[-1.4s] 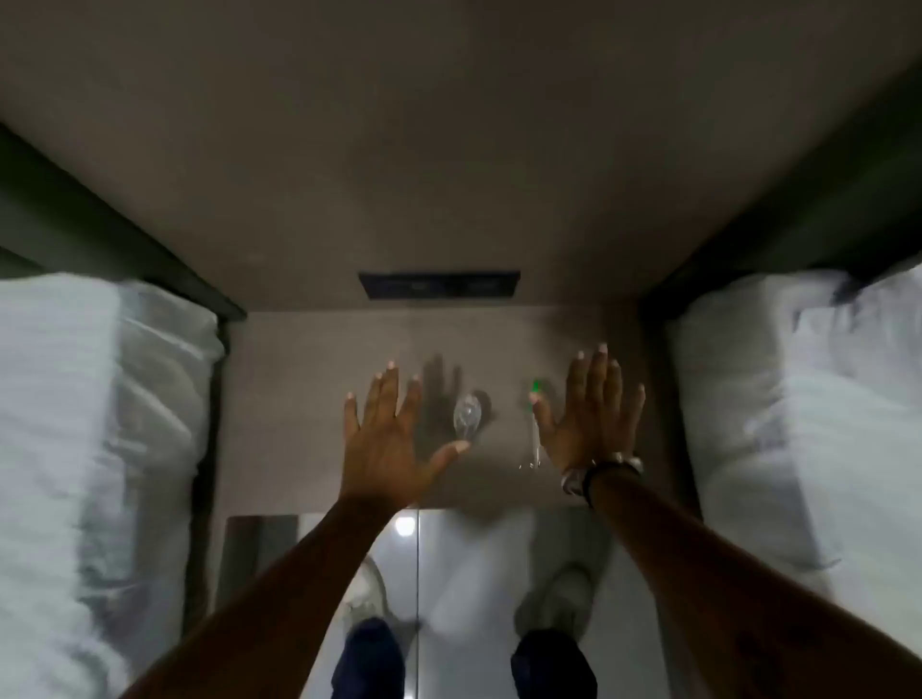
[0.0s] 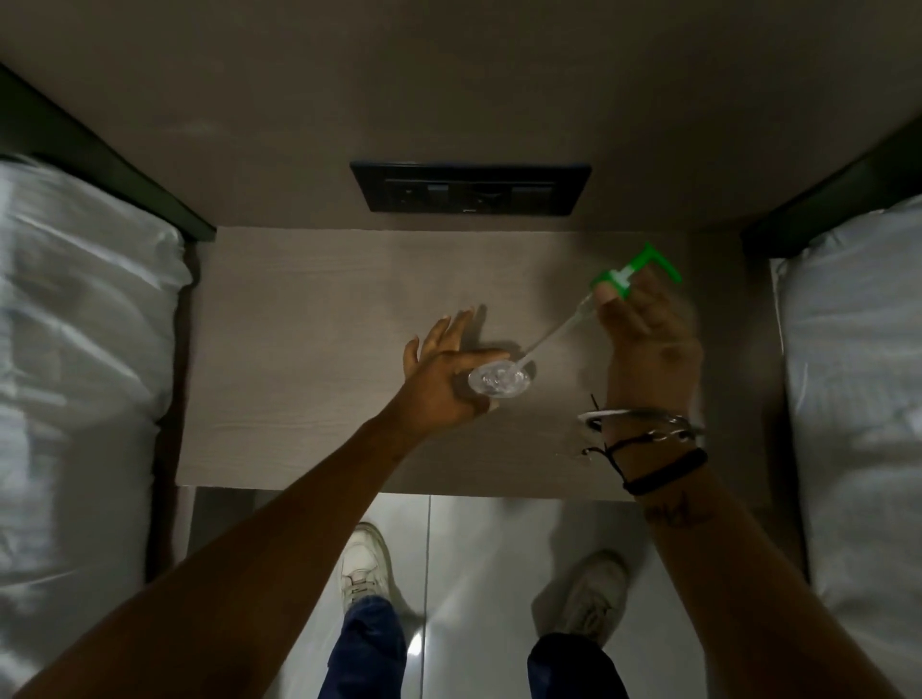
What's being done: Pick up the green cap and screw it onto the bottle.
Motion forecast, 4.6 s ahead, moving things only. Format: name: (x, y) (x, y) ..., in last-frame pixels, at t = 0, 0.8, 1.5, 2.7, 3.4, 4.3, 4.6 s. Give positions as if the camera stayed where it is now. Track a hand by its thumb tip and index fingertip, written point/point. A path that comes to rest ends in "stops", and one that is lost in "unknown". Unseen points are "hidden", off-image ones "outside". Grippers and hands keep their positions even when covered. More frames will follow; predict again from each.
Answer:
green pump cap with tube: (628, 275) (514, 374) (502, 367) (503, 377) (501, 366) (509, 377) (505, 378)
left hand: (497, 403)/(504, 349) (497, 402)/(500, 349) (490, 401)/(493, 366) (493, 396)/(499, 351) (489, 398)/(491, 355) (500, 401)/(502, 352) (499, 405)/(504, 353)
right hand: (597, 287)/(618, 269) (488, 397)/(510, 340) (478, 398)/(496, 341) (466, 399)/(505, 342) (460, 393)/(496, 336) (489, 396)/(510, 359) (489, 394)/(504, 363)

